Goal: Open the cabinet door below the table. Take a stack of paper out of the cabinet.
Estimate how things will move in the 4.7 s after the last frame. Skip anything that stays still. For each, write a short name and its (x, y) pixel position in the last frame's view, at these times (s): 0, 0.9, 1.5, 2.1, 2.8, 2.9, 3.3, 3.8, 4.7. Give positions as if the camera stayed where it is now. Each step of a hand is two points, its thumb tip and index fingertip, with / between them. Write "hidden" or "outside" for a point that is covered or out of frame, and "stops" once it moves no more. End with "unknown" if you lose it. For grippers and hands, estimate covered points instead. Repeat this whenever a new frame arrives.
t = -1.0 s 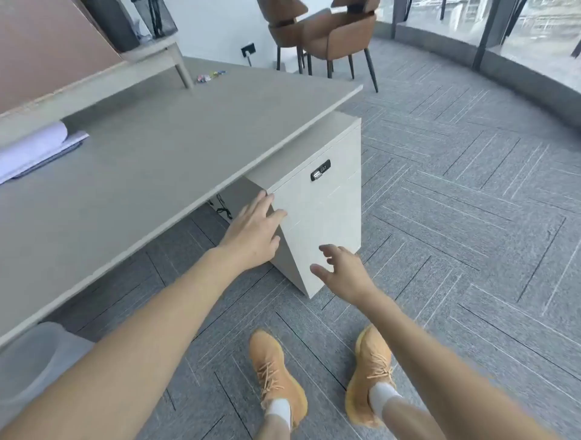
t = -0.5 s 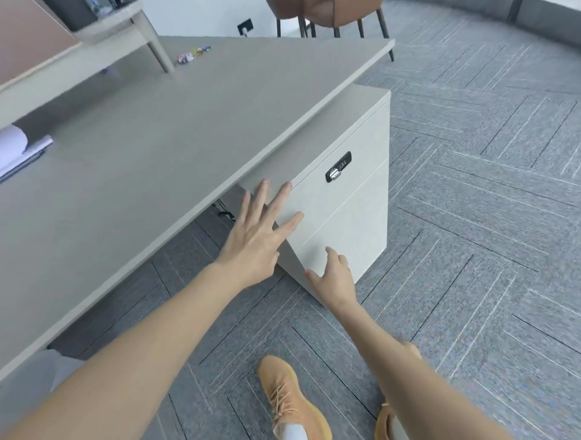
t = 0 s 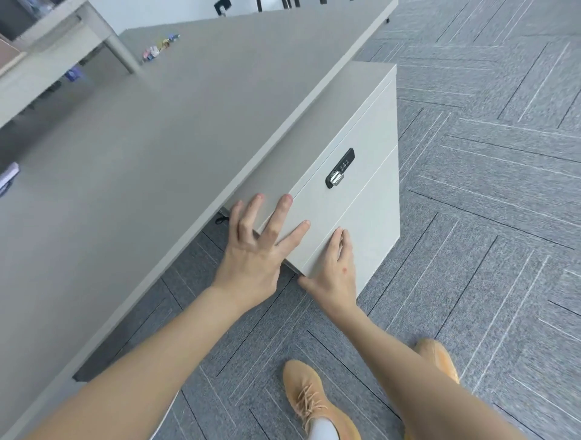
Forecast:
light grey cabinet door: (365, 227) (416, 244) (448, 225) (482, 202) stops
stack of white paper: hidden (338, 245) (338, 245) (338, 245) (338, 245) (338, 245) (338, 245) (331, 236) (360, 258)
left hand: (273, 254)/(302, 219) (317, 280)/(309, 259) (320, 279)/(304, 266) (363, 297)/(353, 272) (369, 282)/(357, 278) (368, 283)/(360, 285) (350, 273)/(341, 279) (345, 268)/(342, 274) (372, 286)/(367, 299)
right hand: (300, 279)/(341, 230) (447, 305)/(436, 249) (510, 276)/(514, 218) (499, 289)/(486, 279) (397, 271)/(398, 256) (396, 270)/(397, 258) (376, 254)/(384, 247) (358, 242)/(366, 232) (396, 260)/(401, 262)

